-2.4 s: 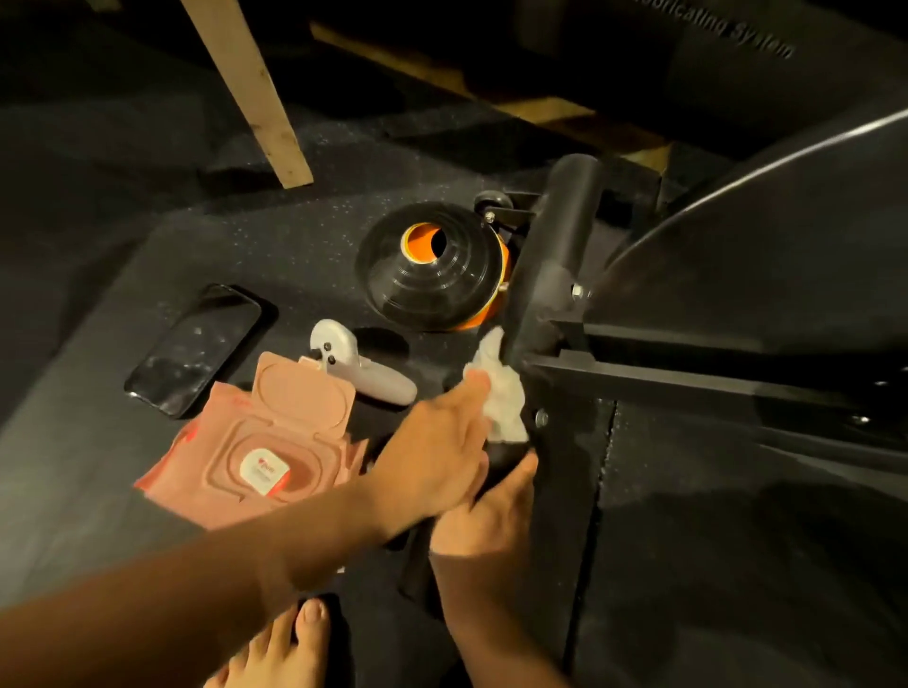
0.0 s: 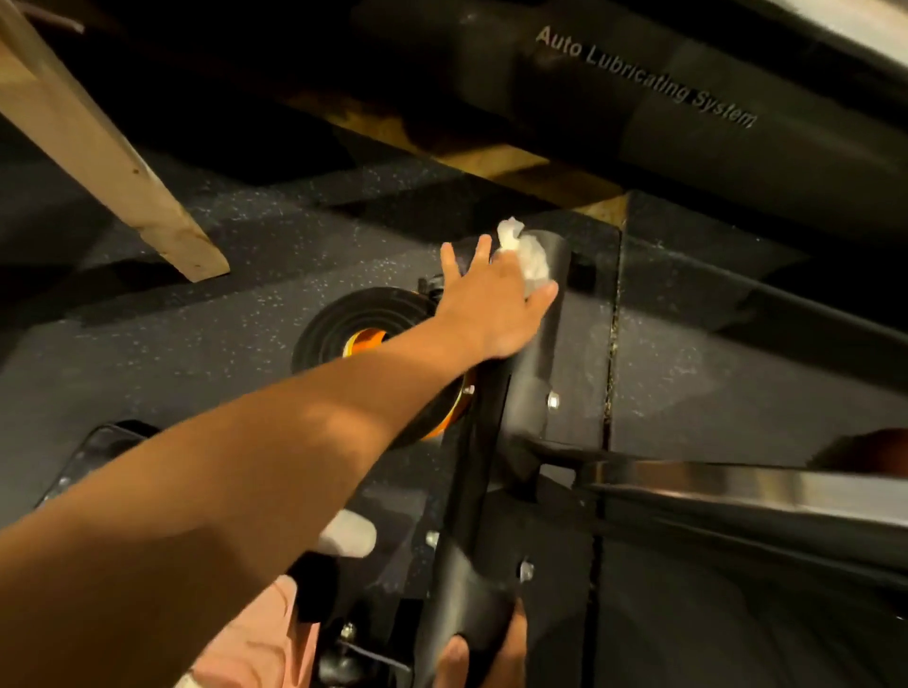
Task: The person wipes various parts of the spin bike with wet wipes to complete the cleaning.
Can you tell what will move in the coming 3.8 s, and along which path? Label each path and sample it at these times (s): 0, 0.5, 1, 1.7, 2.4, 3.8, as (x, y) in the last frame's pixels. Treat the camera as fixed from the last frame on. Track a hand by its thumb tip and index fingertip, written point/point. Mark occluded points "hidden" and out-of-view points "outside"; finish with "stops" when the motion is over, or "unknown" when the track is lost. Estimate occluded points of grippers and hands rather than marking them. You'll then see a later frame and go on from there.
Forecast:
white wet wipe: hidden hidden hidden (510, 358) (514, 448) (494, 459)

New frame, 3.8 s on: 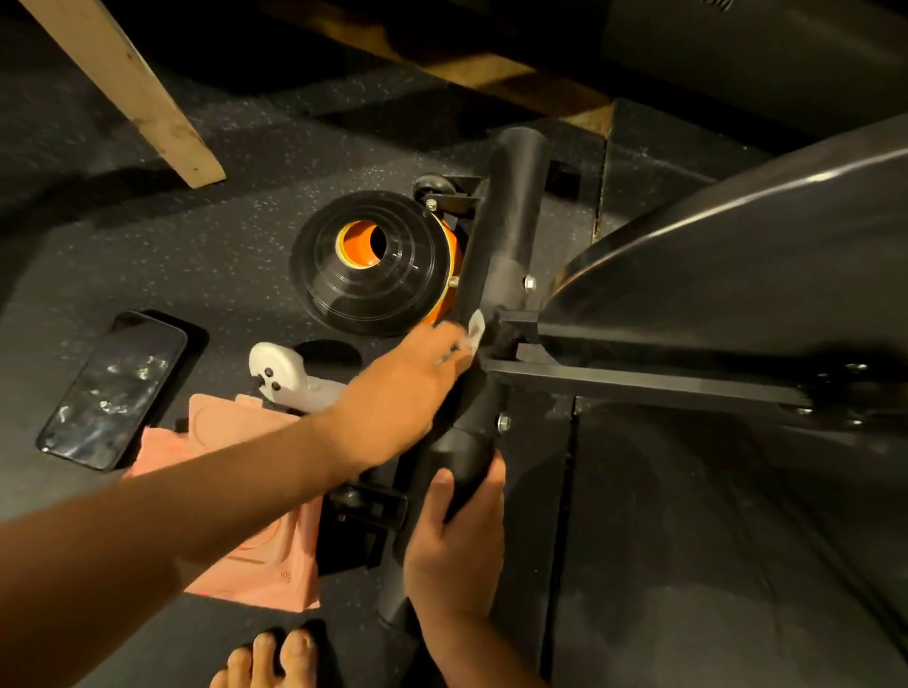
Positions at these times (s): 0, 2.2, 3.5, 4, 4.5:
white wet wipe: (474, 331) hidden hidden hidden (552, 229)

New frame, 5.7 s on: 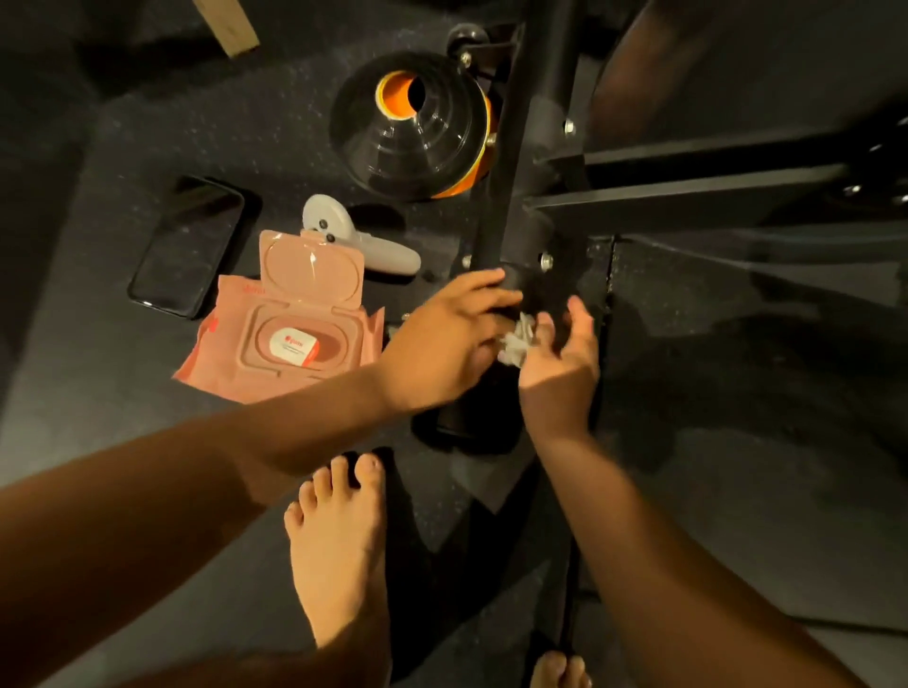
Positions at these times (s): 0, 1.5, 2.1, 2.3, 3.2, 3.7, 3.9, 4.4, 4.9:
white wet wipe: (516, 342) (529, 322) (535, 308) hidden hidden hidden hidden (522, 354) (482, 145)
left hand: (492, 345)/(504, 335) (562, 104)/(578, 41) (581, 116)/(584, 54) (578, 105)/(581, 53) (564, 122)/(578, 75) (564, 122)/(576, 86) (569, 128)/(575, 90) (479, 187)/(498, 173) (420, 209)/(450, 190)
right hand: (548, 316)/(565, 301) (469, 325)/(535, 300) (523, 296)/(505, 313) (585, 226)/(530, 262) (539, 261)/(523, 274) (531, 302)/(517, 281) (518, 373)/(503, 349) (522, 374)/(511, 347) (507, 135)/(499, 140)

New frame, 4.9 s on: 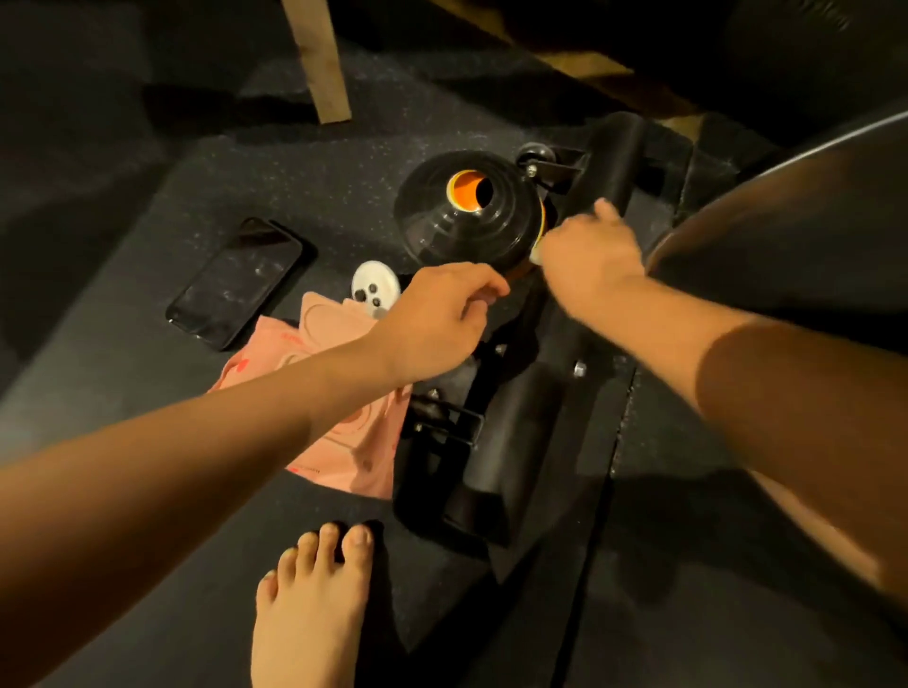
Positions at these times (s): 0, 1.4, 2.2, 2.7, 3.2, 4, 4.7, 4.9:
white wet wipe: (536, 252) (555, 463) (580, 352) (601, 367) (596, 384) (574, 336) hidden hidden
left hand: (472, 302)/(503, 289) (565, 451)/(607, 402) (584, 317)/(566, 336) (564, 328)/(529, 331) (596, 377)/(595, 392) (529, 318)/(578, 260) unknown
right hand: (562, 250)/(552, 251) (566, 420)/(566, 396) (619, 349)/(592, 349) (710, 353)/(671, 343) (635, 363)/(615, 331) (631, 306)/(617, 315) unknown

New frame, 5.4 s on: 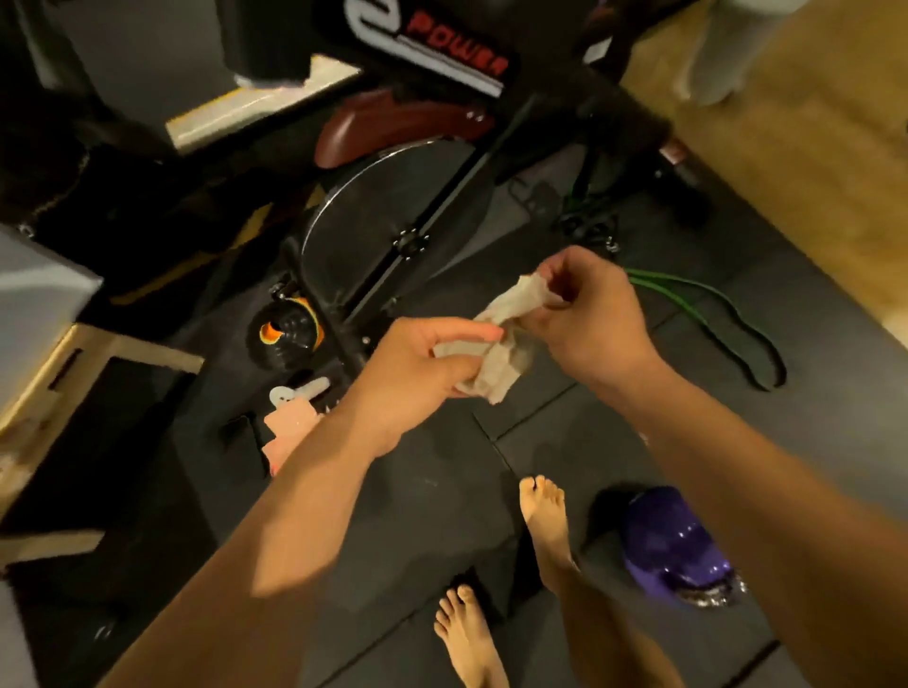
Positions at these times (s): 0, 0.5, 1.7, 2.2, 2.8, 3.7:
white wet wipe: (501, 338) outside outside outside outside outside
left hand: (475, 362)/(502, 330) outside outside outside outside outside
right hand: (517, 307)/(530, 287) outside outside outside outside outside

